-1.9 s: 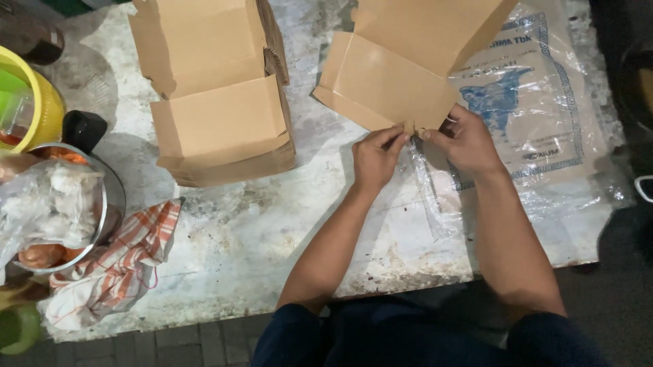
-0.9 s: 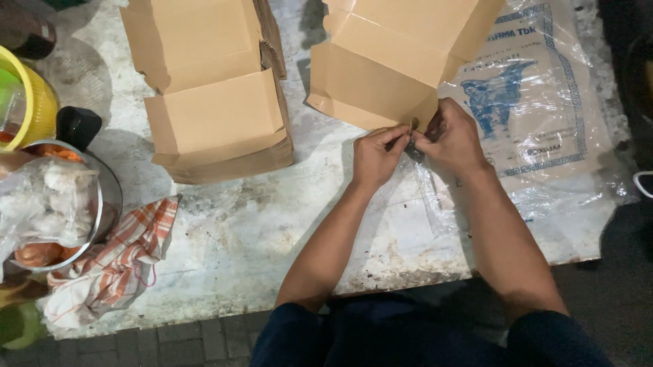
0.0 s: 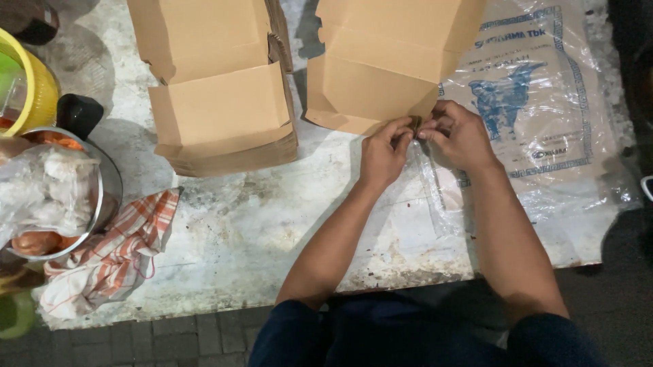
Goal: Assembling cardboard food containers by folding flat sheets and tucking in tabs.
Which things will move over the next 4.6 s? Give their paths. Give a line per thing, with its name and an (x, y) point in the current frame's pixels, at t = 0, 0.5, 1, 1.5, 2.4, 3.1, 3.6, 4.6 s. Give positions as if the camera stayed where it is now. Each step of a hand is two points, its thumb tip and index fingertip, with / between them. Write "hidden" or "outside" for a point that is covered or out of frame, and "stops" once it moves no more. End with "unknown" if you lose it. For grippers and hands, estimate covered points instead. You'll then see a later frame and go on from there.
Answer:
brown cardboard food box: (391, 57) (393, 59) (390, 61) (438, 56) (431, 43) (440, 42) (437, 47) (421, 46)
left hand: (408, 134)/(410, 118) (407, 129)/(411, 123) (413, 128)/(413, 123) (370, 113)/(350, 103) (407, 126)/(398, 104) (402, 128)/(399, 134) (404, 127)/(402, 121) (411, 130)/(404, 125)
right hand: (421, 132)/(427, 109) (419, 133)/(427, 113) (414, 147)/(419, 120) (492, 101)/(497, 89) (421, 121)/(421, 113) (408, 125)/(413, 122) (412, 125)/(412, 121) (415, 130)/(404, 121)

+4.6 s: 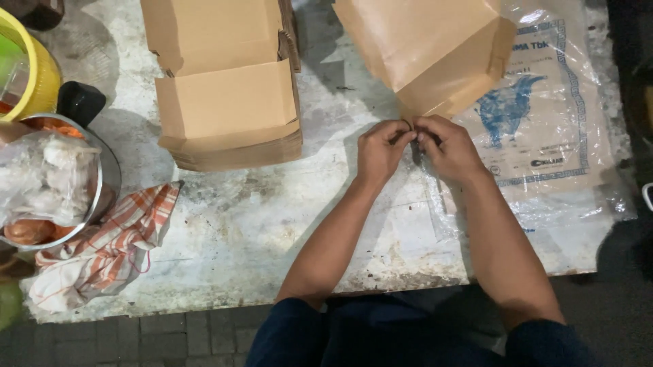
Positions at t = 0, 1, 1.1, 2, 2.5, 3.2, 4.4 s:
brown cardboard food box: (431, 51) (443, 67) (443, 69) (417, 156) (408, 115) (404, 106) (390, 120)
left hand: (416, 133)/(410, 129) (408, 138)/(400, 136) (407, 137)/(399, 135) (391, 70)/(414, 76) (443, 72)/(475, 52) (424, 141)/(423, 134) (435, 146)/(432, 142)
right hand: (420, 134)/(411, 124) (449, 263)/(426, 241) (467, 272)/(441, 248) (465, 212)/(500, 167) (457, 125)/(460, 113) (449, 125)/(465, 111) (447, 136)/(453, 130)

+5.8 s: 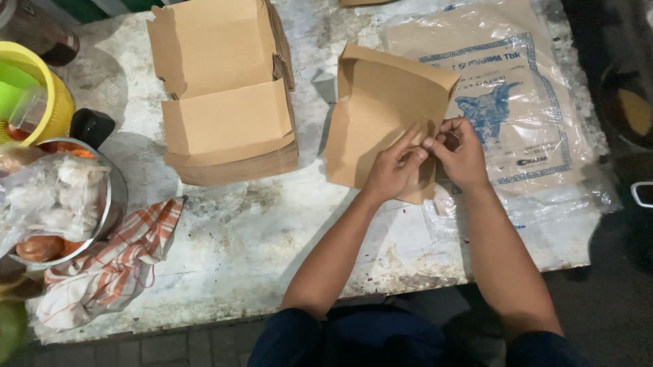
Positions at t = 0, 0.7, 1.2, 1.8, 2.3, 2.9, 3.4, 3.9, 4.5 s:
brown cardboard food box: (388, 120) (419, 120) (483, 126) (520, 117) (523, 117) (475, 104) (460, 109) (469, 111) (475, 114)
left hand: (424, 153)/(422, 128) (364, 124)/(362, 115) (421, 152)/(418, 131) (432, 167)/(440, 145) (440, 167)/(442, 155) (415, 142)/(416, 129) (417, 143)/(411, 126) (409, 150)/(426, 139) (415, 147)/(425, 131)
right hand: (428, 139)/(441, 133) (485, 126)/(484, 122) (423, 147)/(436, 137) (453, 143)/(457, 139) (462, 140)/(464, 134) (419, 165)/(426, 133) (428, 149)/(428, 143) (434, 149)/(440, 140) (426, 153)/(440, 153)

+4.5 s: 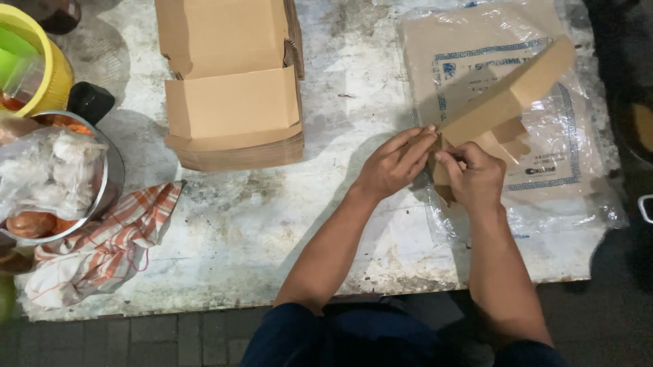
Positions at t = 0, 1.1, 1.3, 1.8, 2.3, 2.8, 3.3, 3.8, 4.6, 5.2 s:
brown cardboard food box: (492, 117) (500, 110) (504, 119) (495, 120) (492, 112) (429, 81) (419, 65) (422, 78) (462, 114) (470, 113)
left hand: (426, 147)/(439, 131) (438, 162)/(436, 159) (434, 156)/(427, 157) (431, 152)/(425, 153) (428, 144)/(415, 122) (374, 112)/(368, 108) (413, 133)/(404, 123) (375, 126)/(381, 127) (429, 156)/(445, 147) (419, 145)/(429, 140)
right hand: (435, 153)/(450, 154) (466, 137)/(462, 141) (461, 138)/(459, 143) (450, 144)/(451, 146) (446, 148)/(437, 143) (464, 148)/(498, 105) (444, 140)/(464, 119) (462, 147)/(455, 117) (443, 144)/(444, 138) (432, 148)/(434, 144)

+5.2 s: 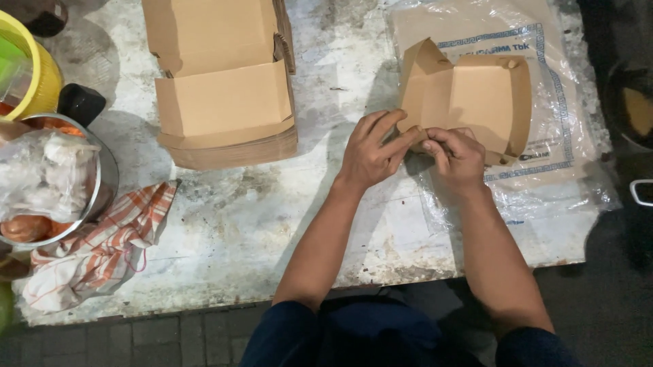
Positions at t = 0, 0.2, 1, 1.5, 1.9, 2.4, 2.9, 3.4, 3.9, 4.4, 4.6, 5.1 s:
brown cardboard food box: (461, 102) (462, 101) (467, 100) (473, 101) (472, 101) (468, 101) (461, 84) (446, 76) (430, 72) (408, 84) stops
left hand: (412, 136)/(421, 130) (411, 134)/(425, 124) (407, 130)/(422, 125) (415, 136)/(416, 111) (410, 131)/(409, 119) (417, 137)/(419, 125) (399, 128)/(401, 120) (405, 129)/(401, 119) (410, 133)/(401, 104) (419, 138)/(415, 115) (414, 134)/(410, 111) (420, 135)/(418, 112)
right hand: (426, 139)/(427, 135) (423, 139)/(427, 134) (424, 140)/(427, 134) (422, 141)/(424, 136) (421, 139)/(422, 137) (421, 140)/(424, 137) (418, 146)/(429, 138) (472, 115)/(503, 100) (445, 132)/(492, 95) (412, 149)/(434, 109) (416, 149)/(432, 111) (423, 148)/(440, 115)

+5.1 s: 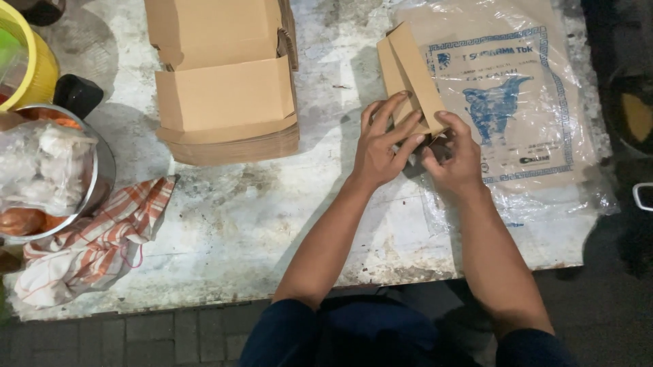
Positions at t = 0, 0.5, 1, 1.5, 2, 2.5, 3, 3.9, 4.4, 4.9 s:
brown cardboard food box: (410, 82) (411, 81) (408, 85) (385, 94) outside hidden hidden hidden hidden hidden
left hand: (423, 135)/(422, 112) (420, 132)/(402, 97) (397, 120)/(380, 92) (397, 118)/(376, 101) (430, 139)/(413, 105) (446, 145)/(420, 126) (442, 147)/(419, 127) (436, 147)/(419, 120) (405, 131)/(399, 114) (161, 103)/(149, 121)
right hand: (425, 148)/(443, 116) (427, 148)/(443, 116) (429, 139)/(429, 137) (400, 152)/(427, 114) outside unknown

